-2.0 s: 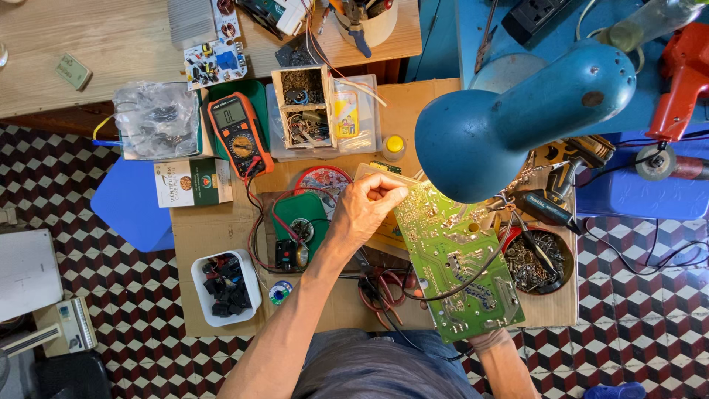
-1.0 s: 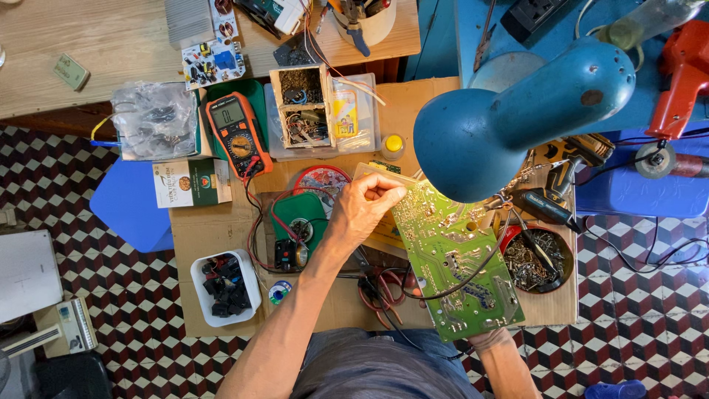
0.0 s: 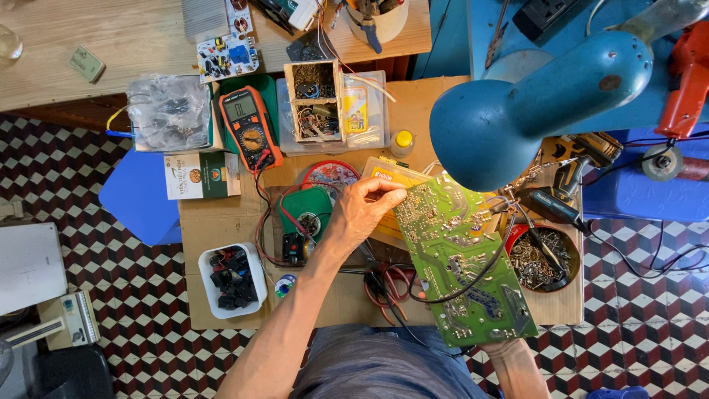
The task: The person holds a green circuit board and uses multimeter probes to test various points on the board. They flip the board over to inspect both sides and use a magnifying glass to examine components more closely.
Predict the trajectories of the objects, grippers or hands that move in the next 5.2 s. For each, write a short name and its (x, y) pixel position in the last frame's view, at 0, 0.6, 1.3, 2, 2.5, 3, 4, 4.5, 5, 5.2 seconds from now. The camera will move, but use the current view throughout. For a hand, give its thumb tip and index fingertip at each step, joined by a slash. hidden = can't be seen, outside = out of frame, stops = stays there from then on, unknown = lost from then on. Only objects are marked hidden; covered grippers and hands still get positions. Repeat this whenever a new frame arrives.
green circuit board: (465, 262) (467, 263) (468, 265) (460, 262) (431, 232) (431, 220) (419, 224) stops
red multimeter probe: (295, 223) (295, 223) (295, 223) (295, 223) (295, 223) (295, 223) (299, 231) (298, 232) (271, 217) (278, 215)
black multimeter probe: hidden hidden hidden hidden hidden hidden (329, 289) (342, 274) (330, 283) (348, 308)
left hand: (401, 194)/(401, 191) (406, 194)/(405, 190) (407, 195)/(408, 191) (392, 200)/(393, 197) (345, 201)/(354, 196) (353, 209)/(361, 200) (295, 227)/(298, 233) (302, 223)/(301, 225) (287, 220)/(292, 212) (306, 213)/(311, 205)
right hand: (493, 271)/(455, 251) (489, 271)/(451, 253) (490, 274)/(446, 265) (490, 271)/(444, 262) (487, 239)/(448, 230) (528, 236)/(478, 235) (339, 295)/(345, 291) (349, 279)/(348, 267) (346, 285)/(341, 277) (356, 311)/(355, 297)

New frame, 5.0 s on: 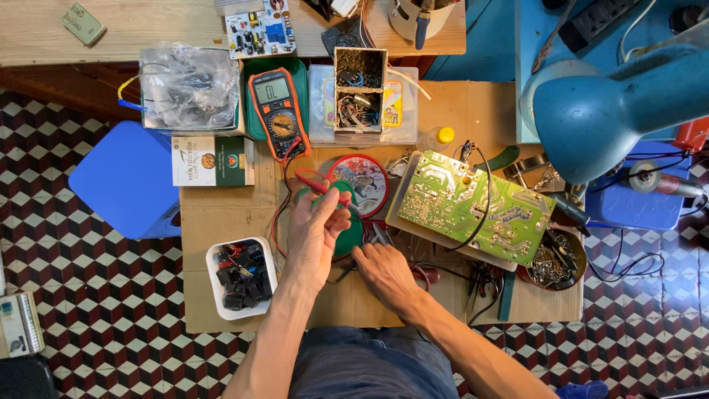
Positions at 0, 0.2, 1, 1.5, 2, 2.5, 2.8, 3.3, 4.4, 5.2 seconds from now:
red multimeter probe: (321, 190) (328, 187) (355, 197) (354, 199) (354, 199) (353, 199) (353, 199) (355, 199) (352, 192) (358, 193)
black multimeter probe: (350, 266) (395, 285) (435, 210) (424, 205) stops
left hand: (331, 194)/(331, 189) (351, 189)/(350, 182) (371, 198)/(368, 194) (369, 199)/(366, 194) (369, 200)/(366, 194) (370, 198)/(367, 195) (370, 198)/(368, 195) (374, 197)/(372, 196) (372, 190)/(370, 188) (379, 193)/(376, 190)
right hand: (366, 268)/(363, 260) (401, 288)/(404, 273) (434, 218)/(440, 206) (425, 212)/(425, 201) stops

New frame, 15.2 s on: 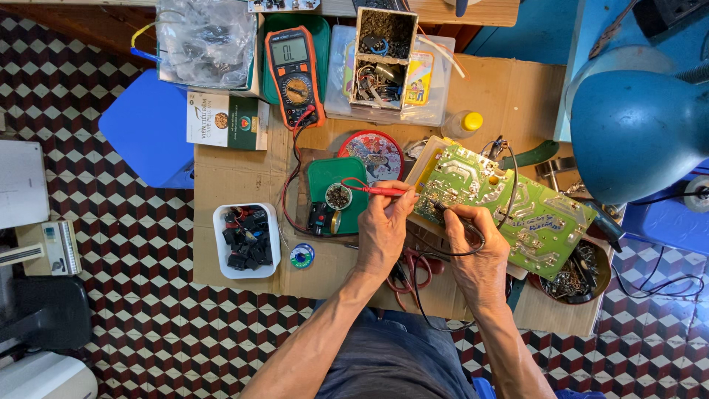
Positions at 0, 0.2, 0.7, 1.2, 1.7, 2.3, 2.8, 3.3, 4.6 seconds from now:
green circuit board: (505, 212) (505, 212) (505, 212) (505, 212) (505, 212) (505, 212) (505, 212) (505, 212) (506, 192)
black multimeter probe: (449, 212) (449, 210) (449, 210) (449, 210) (449, 209) (449, 208) (447, 207) (457, 210) (387, 297)
left hand: (410, 194)/(406, 190) (411, 194)/(408, 190) (410, 195)/(408, 190) (409, 194)/(405, 189) (409, 194)/(406, 188) (409, 191)/(405, 187) (412, 189)/(408, 185) (425, 196)/(421, 189) (352, 172)/(336, 158)
right hand: (449, 217)/(453, 211) (449, 217)/(453, 212) (449, 215)/(454, 210) (449, 216)/(453, 210) (450, 216)/(454, 210) (450, 214)/(454, 209) (449, 213)/(454, 206) (457, 214)/(460, 207) (597, 232)/(597, 223)

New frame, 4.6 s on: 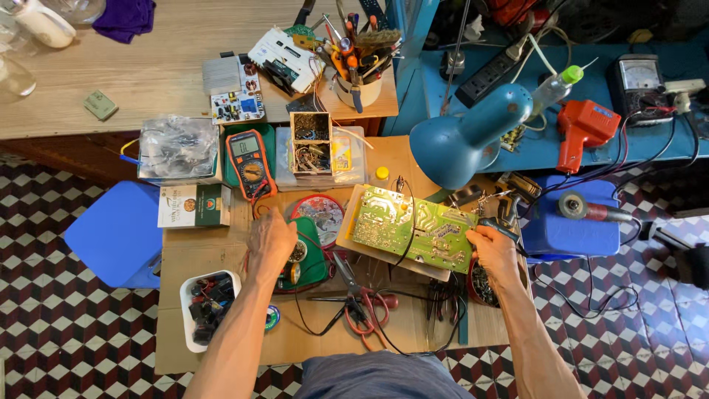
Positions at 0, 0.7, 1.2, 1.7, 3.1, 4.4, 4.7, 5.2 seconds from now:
green circuit board: (414, 228) (410, 229) (404, 233) (397, 224) (390, 227) (391, 207) (390, 211) (384, 219)
left hand: (293, 220)/(281, 214) (354, 212)/(351, 217) (340, 222)/(341, 217) (337, 231)/(340, 208) (333, 267)/(336, 259) (414, 225)/(393, 220) (410, 225)/(381, 225) (410, 228)/(375, 233)
right hand: (470, 233)/(471, 230) (469, 238)/(470, 234) (487, 249)/(478, 248) (452, 259)/(459, 236) (414, 239)/(425, 201) (426, 242)/(430, 213) (425, 249)/(429, 221) (430, 261)/(428, 240)

